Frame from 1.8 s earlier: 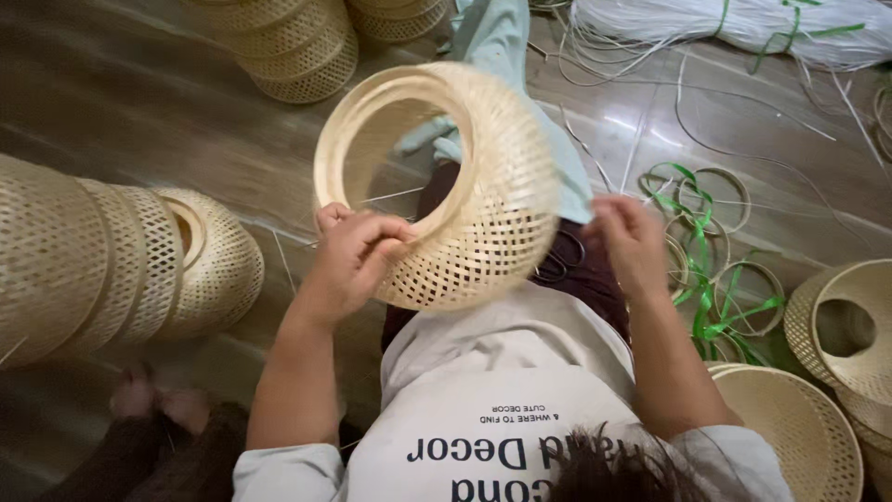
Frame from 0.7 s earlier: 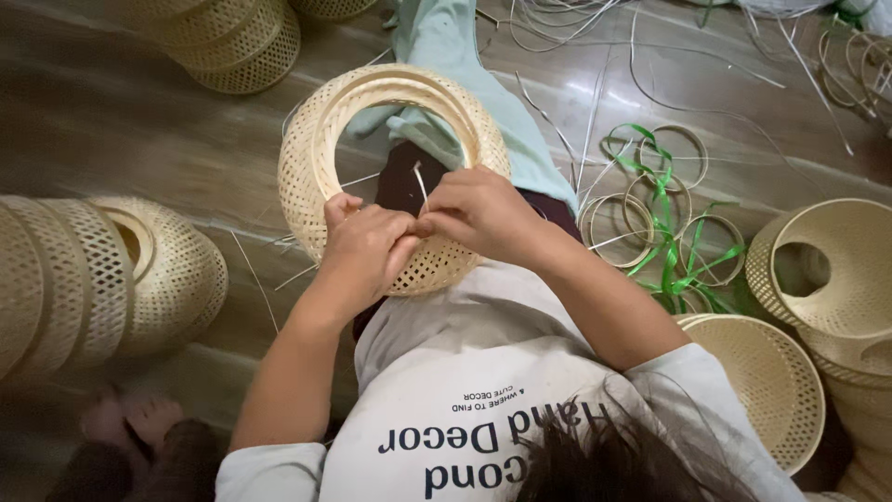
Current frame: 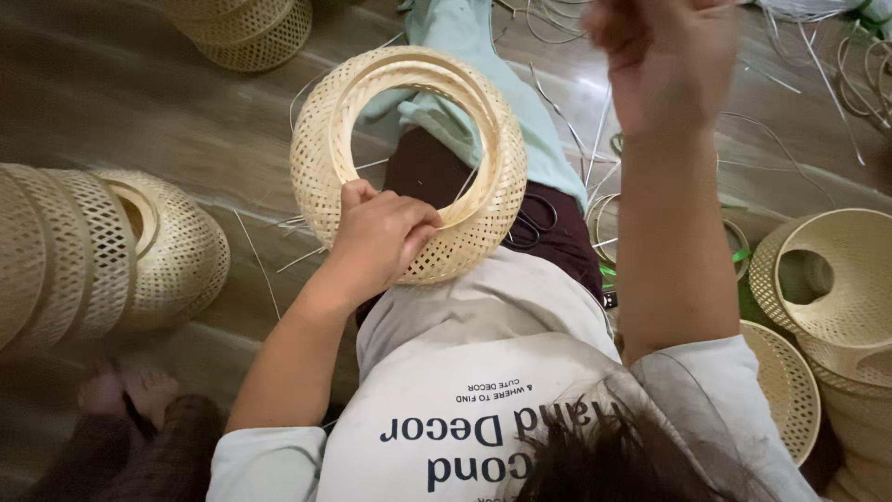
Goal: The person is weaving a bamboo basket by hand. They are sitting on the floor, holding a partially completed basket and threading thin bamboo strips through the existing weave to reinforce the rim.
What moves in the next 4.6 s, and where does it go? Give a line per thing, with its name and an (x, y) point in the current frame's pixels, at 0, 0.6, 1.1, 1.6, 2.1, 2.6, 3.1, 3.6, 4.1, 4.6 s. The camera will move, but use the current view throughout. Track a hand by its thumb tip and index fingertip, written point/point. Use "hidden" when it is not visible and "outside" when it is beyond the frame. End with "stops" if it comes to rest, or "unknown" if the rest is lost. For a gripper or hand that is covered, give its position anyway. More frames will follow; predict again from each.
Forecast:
woven bamboo basket: (408, 165) (407, 138) (405, 141) (361, 172) (351, 173) (345, 178) (346, 170) (358, 186) stops
thin pale binding strip: (467, 181) (468, 137) (457, 146) (356, 163) (400, 234) (411, 250) (503, 200) (494, 211) (486, 231) (484, 229)
left hand: (434, 231)/(433, 226) (444, 261)/(439, 251) (443, 256)/(437, 248) (380, 225)/(381, 219) (378, 222)/(378, 218) (376, 232)/(378, 221) (373, 222)/(380, 214) (381, 223)/(388, 219) (383, 227)/(396, 221) (386, 228)/(397, 222)
right hand: outside (470, 192)/(468, 171) (452, 211)/(447, 201) (437, 268)/(454, 262) (544, 278)/(533, 245) (430, 283)/(440, 286) (537, 255)/(522, 257) (456, 246)/(437, 237) (432, 246)/(415, 238) (434, 240)/(413, 239)

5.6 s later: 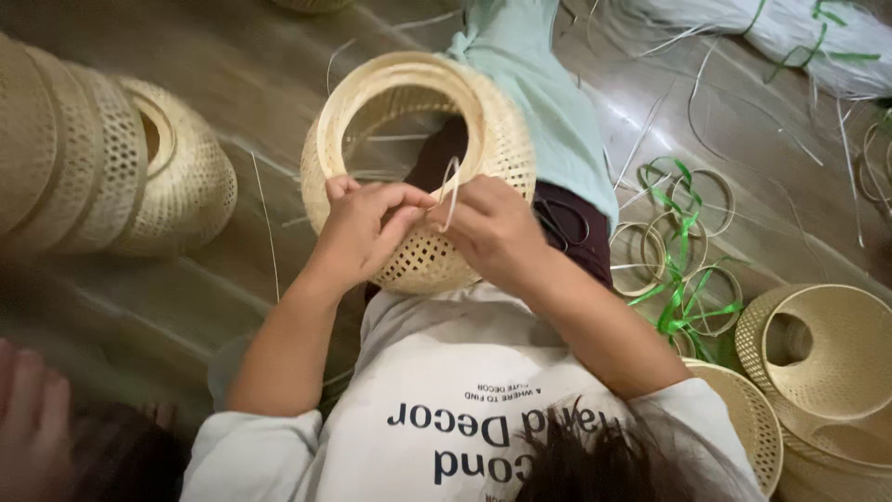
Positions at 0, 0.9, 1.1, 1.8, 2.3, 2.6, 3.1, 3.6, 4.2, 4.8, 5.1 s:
woven bamboo basket: (418, 170) (502, 220) (502, 218) (444, 167) (417, 160) (445, 179) (452, 175) (434, 157) (437, 172) (414, 155) (438, 163)
thin pale binding strip: (452, 188) (400, 268) (411, 266) (406, 297) (401, 326) (398, 349) (397, 357) (389, 370) (350, 350) (324, 337) (324, 337)
left hand: (419, 212)/(428, 205) (385, 261)/(403, 253) (387, 265)/(401, 256) (196, 244)/(245, 205) outside outside outside outside outside outside outside
right hand: (441, 232)/(438, 220) (534, 217)/(540, 188) (534, 220)/(537, 192) (558, 192)/(547, 178) (501, 200)/(524, 193) (401, 269)/(389, 241) (392, 274)/(390, 257) (398, 291)/(386, 273) (406, 275)/(389, 255) (384, 269)/(374, 249) (386, 267)/(376, 254)

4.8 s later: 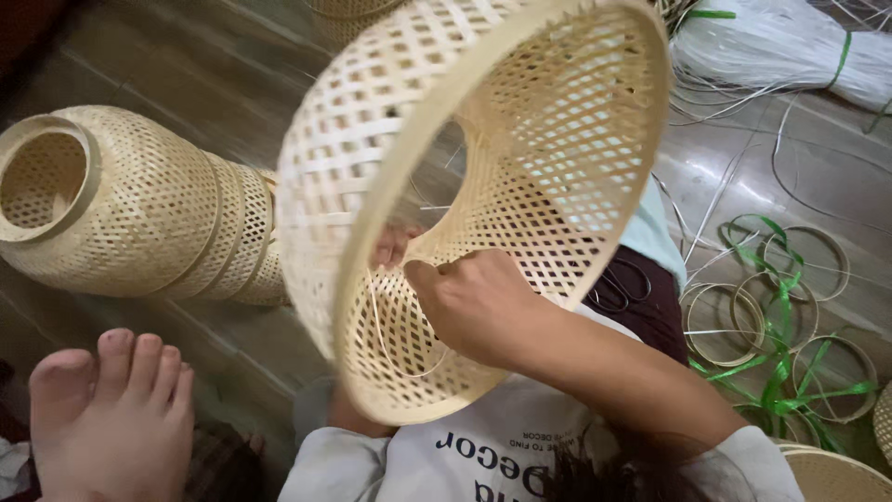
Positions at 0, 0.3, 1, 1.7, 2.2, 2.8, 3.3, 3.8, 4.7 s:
woven bamboo basket: (474, 202) (488, 206) (486, 206) (589, 227) (489, 231) (567, 261) (564, 272) (563, 277) (519, 201)
thin pale binding strip: (387, 349) (386, 346) (386, 353) (435, 289) (465, 250) (568, 220) (664, 193) (648, 242) (587, 196)
left hand: (72, 405)/(96, 351) (92, 483)/(75, 360) (116, 469)/(92, 350) (413, 256)/(428, 250) (465, 271)/(455, 239) (572, 317)/(570, 243) (572, 315)/(565, 264) (561, 313)/(566, 306) (529, 304)/(530, 293)
right hand: (438, 294)/(432, 277) (439, 291)/(431, 280) (437, 293)/(429, 276) (598, 211)/(589, 208) (629, 230)/(627, 216) (601, 274)/(607, 278) (590, 280)/(584, 276) (759, 156)/(736, 167) (595, 265)/(593, 252)

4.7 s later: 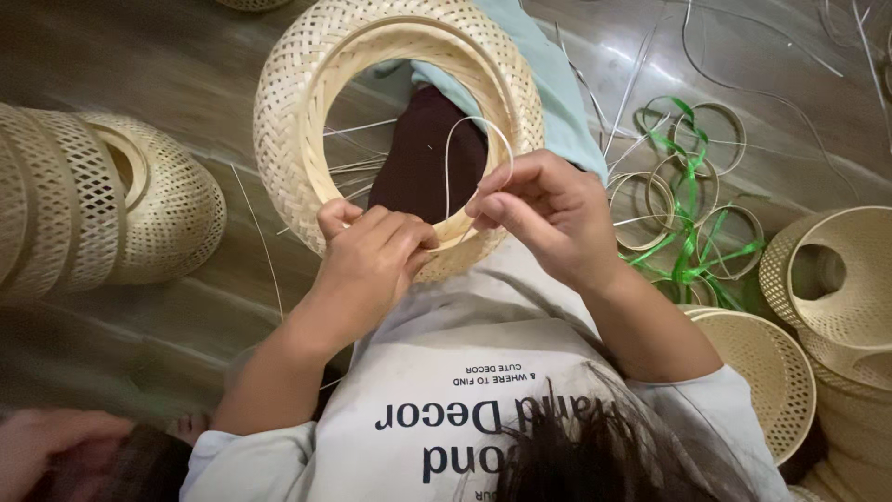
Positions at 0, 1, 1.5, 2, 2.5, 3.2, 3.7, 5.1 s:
woven bamboo basket: (399, 137) (387, 135) (356, 153) (352, 162) (351, 156) (349, 162) (363, 155) (357, 152)
thin pale binding strip: (474, 121) (405, 188) (354, 164) (385, 218) (402, 221) (504, 282) (428, 233) hidden
left hand: (431, 257)/(429, 245) (418, 256)/(414, 247) (371, 224)/(367, 218) (368, 223)/(364, 205) (379, 226)/(380, 211) (356, 210)/(358, 198) (390, 224)/(394, 215) (343, 219)/(350, 200)
right hand: (494, 203)/(490, 189) (436, 250)/(422, 225) (478, 281)/(486, 278) (469, 262)/(463, 228) (413, 239)/(422, 223) (552, 313)/(538, 316) (438, 245)/(446, 243) (483, 220)/(485, 204)

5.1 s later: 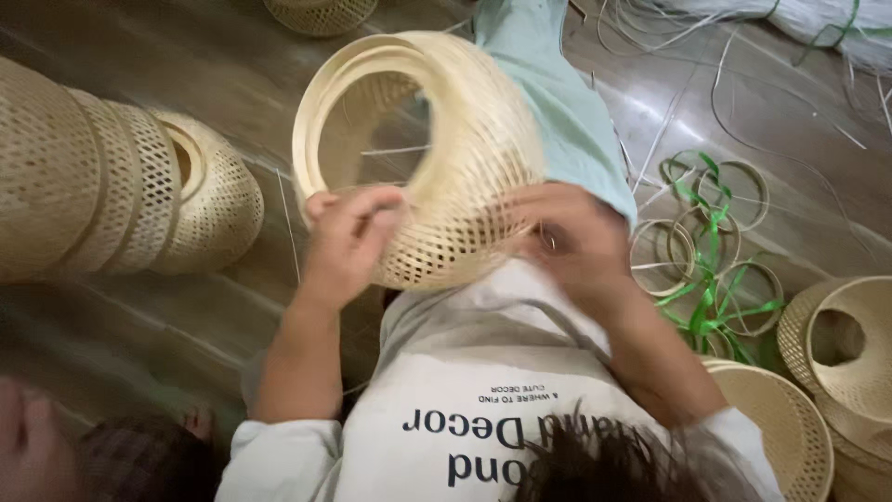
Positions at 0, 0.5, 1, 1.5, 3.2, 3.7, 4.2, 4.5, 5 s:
woven bamboo basket: (418, 159) (500, 232) (506, 213) (240, 168) (400, 184) (356, 153) (419, 167) (447, 182) (435, 145)
thin pale binding strip: hidden (340, 247) (344, 234) (347, 223) hidden (413, 234) (601, 180) (561, 237) (501, 323)
black scissors: hidden hidden hidden (560, 219) (653, 165) (611, 196) (572, 223) stops
left hand: (394, 219)/(402, 203) (387, 270)/(401, 259) (334, 222)/(350, 209) (60, 379)/(45, 370) (239, 241)/(250, 214) (267, 212)/(298, 178) (289, 236)/(305, 219) (375, 265)/(369, 238) (357, 181)/(362, 140)
right hand: (528, 235)/(534, 219) (617, 188)/(619, 176) (598, 196)/(594, 187) (571, 242)/(589, 228) (623, 197)/(628, 183) (523, 236)/(526, 213) (612, 175)/(593, 182) (587, 191)/(569, 196) (535, 254)/(527, 249)

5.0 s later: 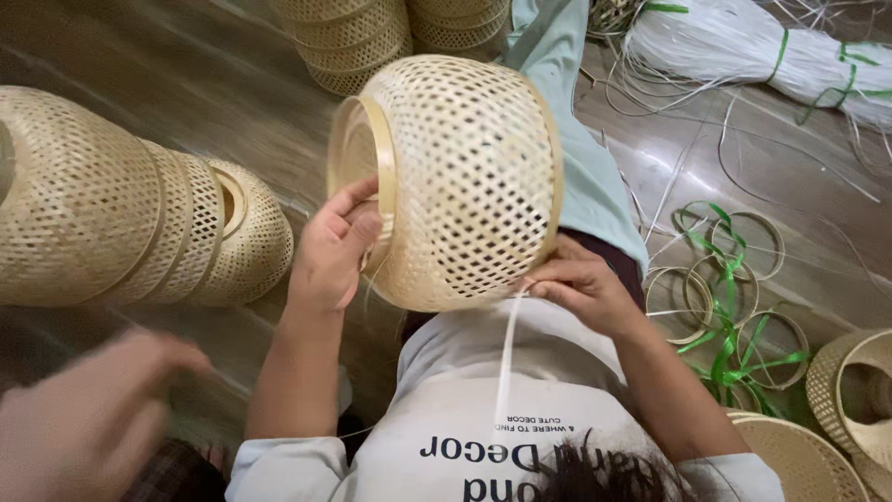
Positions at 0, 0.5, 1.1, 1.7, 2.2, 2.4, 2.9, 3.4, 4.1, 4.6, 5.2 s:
woven bamboo basket: (446, 183) (477, 162) (512, 172) (520, 169) (518, 166) (517, 166) (512, 166) (508, 167) (495, 159) (509, 232) (517, 233)
thin pale binding strip: (509, 349) (576, 293) (532, 328) (593, 292) (545, 261) (634, 343) (580, 417) (526, 398) (517, 310) (458, 307) (409, 305)
left hand: (376, 214)/(382, 179) (468, 276)/(494, 240) (511, 293)/(515, 279) (518, 269)/(519, 259) (515, 251)/(509, 245) (518, 246)/(512, 242) (517, 246)/(526, 227) (512, 241)/(518, 226) (491, 222)/(497, 215) (416, 260)/(426, 254) (426, 282)/(430, 278)
right hand: (540, 283)/(533, 278) (608, 263)/(600, 253) (578, 278)/(568, 263) (627, 264)/(612, 260) (581, 278)/(575, 267) (568, 282)/(568, 269) (550, 301)/(542, 278) (548, 279)/(530, 263) (520, 251)/(515, 244) (527, 256)/(529, 248) (569, 234)/(567, 224)

